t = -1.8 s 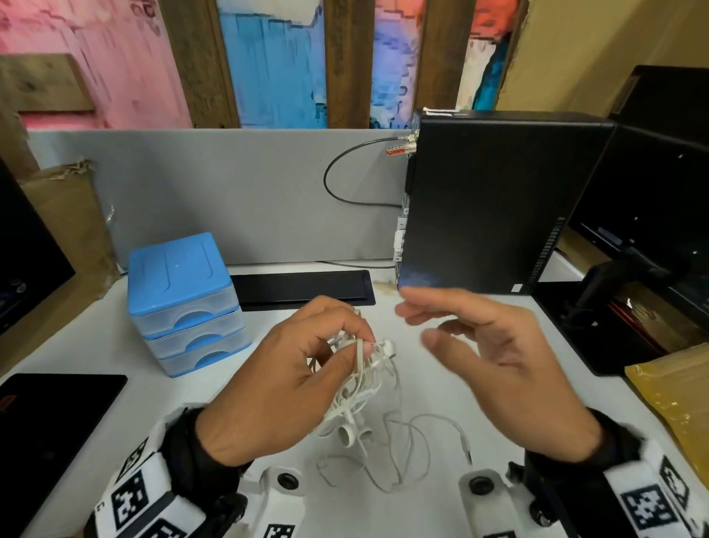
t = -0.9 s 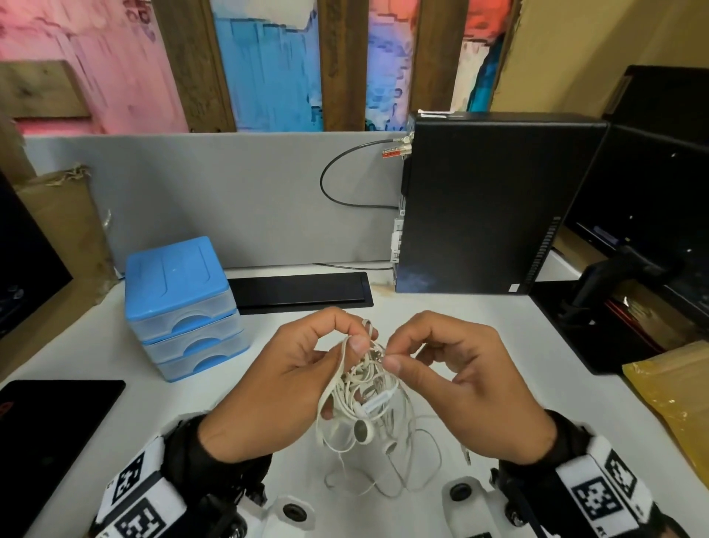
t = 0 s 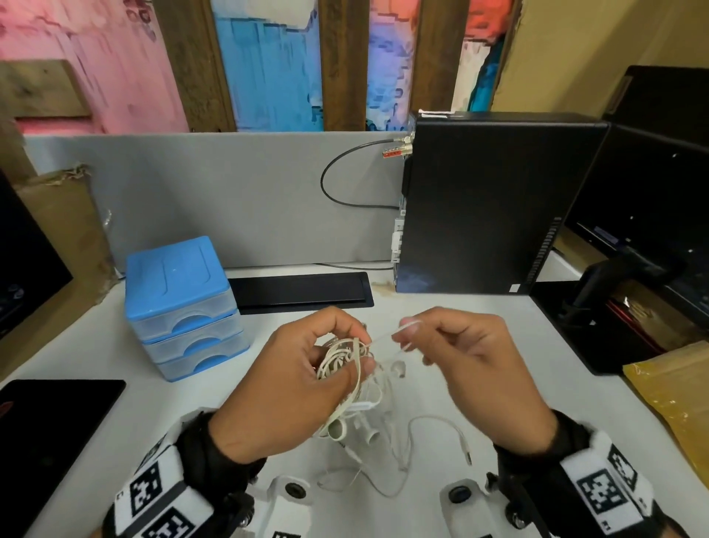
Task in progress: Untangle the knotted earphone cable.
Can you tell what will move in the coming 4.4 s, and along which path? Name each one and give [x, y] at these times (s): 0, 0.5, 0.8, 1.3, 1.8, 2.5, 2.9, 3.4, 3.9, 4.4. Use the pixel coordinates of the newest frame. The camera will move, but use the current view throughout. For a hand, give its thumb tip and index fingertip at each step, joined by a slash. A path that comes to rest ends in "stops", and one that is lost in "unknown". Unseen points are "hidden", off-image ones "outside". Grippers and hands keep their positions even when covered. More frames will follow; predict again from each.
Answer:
tangled white earphone cable: [354, 386] [334, 368] [345, 379] [350, 379] [358, 382] [356, 391] [362, 390] [362, 394] [358, 387] [352, 371]
left hand: [374, 362]/[372, 354] [339, 338]/[340, 332] [351, 345]/[348, 340] [358, 352]/[356, 344] [373, 376]/[385, 361] [366, 356]/[377, 370] [377, 369]/[383, 358] [377, 363]/[381, 368] [377, 358]/[368, 375] [391, 367]/[379, 342]
right hand: [405, 327]/[395, 345] [426, 332]/[421, 342] [531, 263]/[519, 279] [384, 373]/[381, 379] [394, 359]/[391, 372] [390, 362]/[394, 375] [386, 349]/[387, 346] [401, 348]/[387, 330] [399, 344]/[390, 363] [405, 357]/[384, 374]

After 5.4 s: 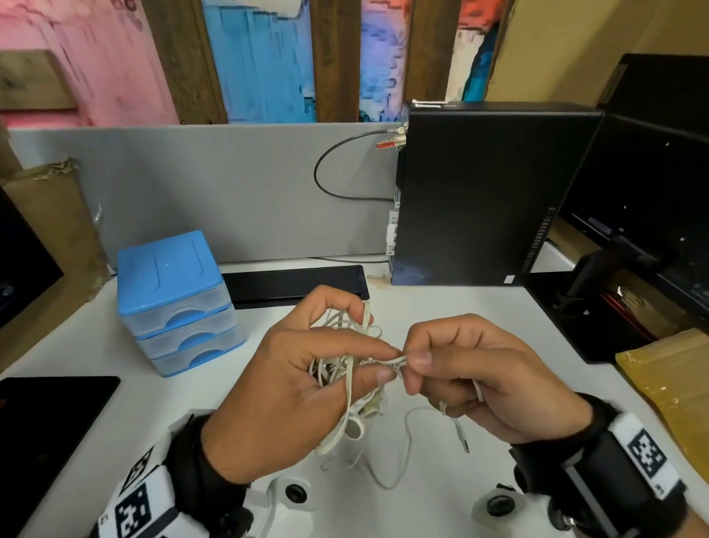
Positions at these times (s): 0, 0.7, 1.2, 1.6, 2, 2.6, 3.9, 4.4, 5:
tangled white earphone cable: [350, 372] [366, 396] [362, 393] [356, 379] [341, 345] [357, 336] [366, 344] [368, 343] [374, 347]
left hand: [391, 373]/[404, 352] [393, 374]/[394, 385] [384, 368]/[391, 370] [374, 359]/[378, 356] [359, 355]/[350, 314] [340, 313]/[345, 308] [360, 338]/[367, 306] [353, 340]/[357, 326] [342, 335]/[377, 324]
right hand: [419, 359]/[420, 387] [402, 342]/[404, 355] [395, 378]/[393, 386] [397, 329]/[388, 330] [439, 298]/[420, 310] [392, 328]/[387, 346] [388, 345]/[378, 347] [378, 335]/[384, 354] [391, 334]/[392, 319]

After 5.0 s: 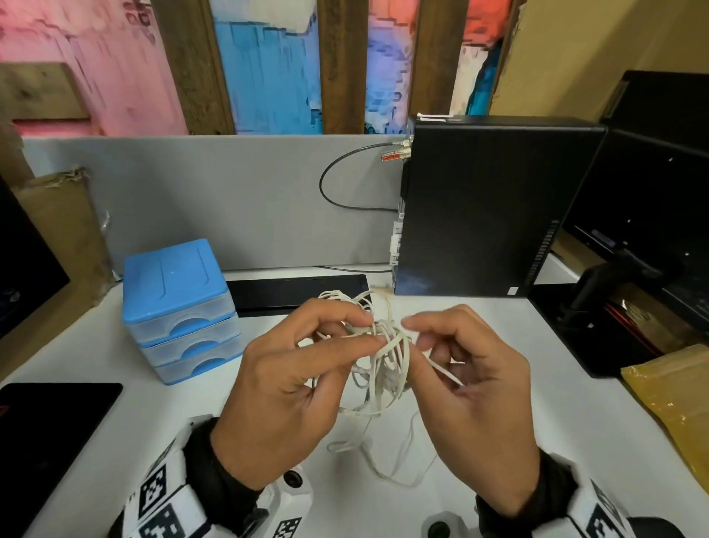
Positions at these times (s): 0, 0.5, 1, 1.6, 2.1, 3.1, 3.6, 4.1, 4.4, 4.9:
tangled white earphone cable: [379, 361] [386, 377] [378, 392] [378, 379] [384, 395] [389, 404] [386, 409] [358, 418] [352, 432] [335, 440]
left hand: [347, 347]/[382, 337] [357, 328]/[370, 320] [368, 381]/[372, 350] [360, 355]/[360, 357] [370, 354]/[377, 346] [392, 373]/[390, 342] [374, 372]/[386, 360] [355, 332]/[357, 345] [381, 358]/[363, 346] [349, 419]/[334, 416]
right hand: [396, 348]/[397, 332] [398, 356]/[394, 328] [385, 373]/[378, 353] [400, 351]/[387, 340] [399, 361]/[392, 357] [411, 353]/[387, 354] [406, 360]/[390, 359] [410, 346]/[385, 323] [384, 341]/[380, 367] [413, 403]/[409, 345]

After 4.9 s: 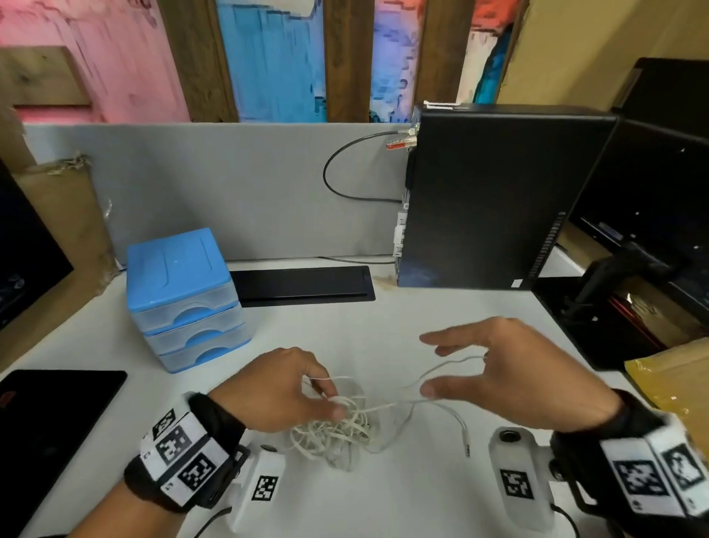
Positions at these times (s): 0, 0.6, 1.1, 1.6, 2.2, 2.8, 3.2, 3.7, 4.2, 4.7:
tangled white earphone cable: [338, 428] [351, 399] [355, 400] [350, 398] [347, 378] [366, 434] [364, 434] [351, 403] [350, 401] [371, 408]
left hand: [352, 409]/[337, 405] [361, 348]/[348, 364] [357, 354]/[340, 375] [355, 343]/[351, 352] [344, 336]/[345, 339] [389, 393]/[391, 389] [390, 399]/[388, 368] [362, 354]/[368, 349] [357, 357]/[357, 363] [370, 364]/[359, 367]
right hand: [417, 393]/[413, 335] [352, 377]/[373, 379] [405, 325]/[396, 340] [374, 365]/[376, 370] [409, 370]/[414, 350] [401, 371]/[374, 368] [390, 387]/[385, 397] [384, 357]/[390, 353] [389, 367]/[377, 367] [388, 364]/[391, 376]

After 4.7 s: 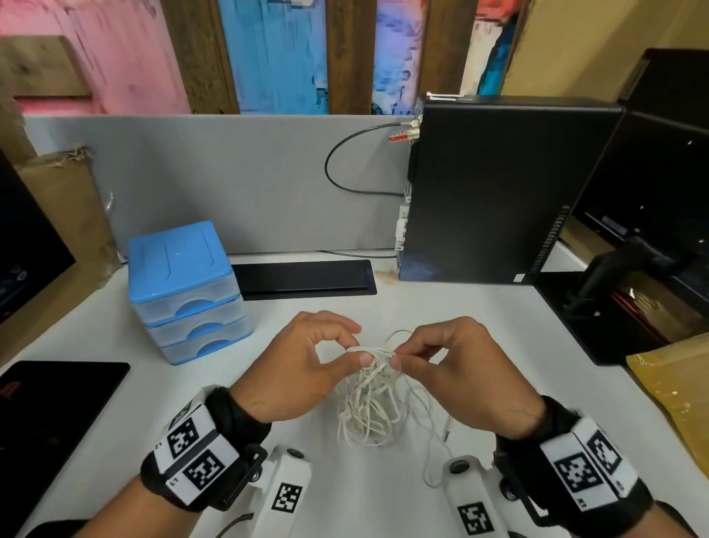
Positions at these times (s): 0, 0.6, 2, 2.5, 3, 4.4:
tangled white earphone cable: [372, 399] [359, 447] [342, 349] [360, 332] [404, 330] [357, 347]
left hand: [371, 355]/[361, 359] [375, 410]/[388, 387] [335, 316]/[343, 313] [353, 305]/[362, 299] [381, 354]/[385, 341] [336, 281]/[369, 303]
right hand: [390, 356]/[393, 368] [474, 275]/[470, 285] [381, 311]/[385, 334] [375, 357]/[383, 364] [385, 340]/[398, 364] [388, 348]/[376, 354]

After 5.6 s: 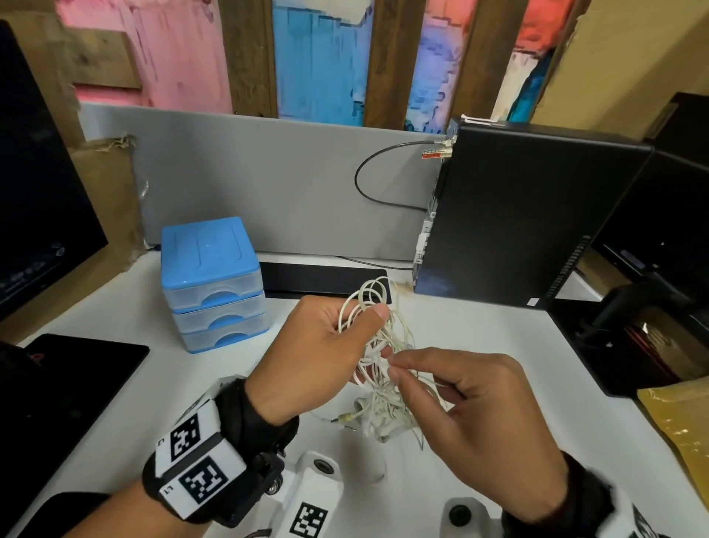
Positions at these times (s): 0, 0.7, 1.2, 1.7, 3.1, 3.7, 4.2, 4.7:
tangled white earphone cable: [379, 368] [386, 364] [382, 362] [386, 355] [466, 440] [505, 393] [428, 394] [427, 389]
left hand: [384, 304]/[375, 348] [383, 303]/[382, 342] [386, 306]/[390, 330] [389, 312]/[396, 313] [447, 269]/[427, 298] unknown
right hand: [395, 379]/[386, 370] [405, 367]/[402, 367] [397, 377]/[390, 368] [411, 350]/[405, 355] [499, 293]/[493, 305] [480, 315]/[483, 342] [433, 340]/[434, 368] [461, 317]/[456, 350]

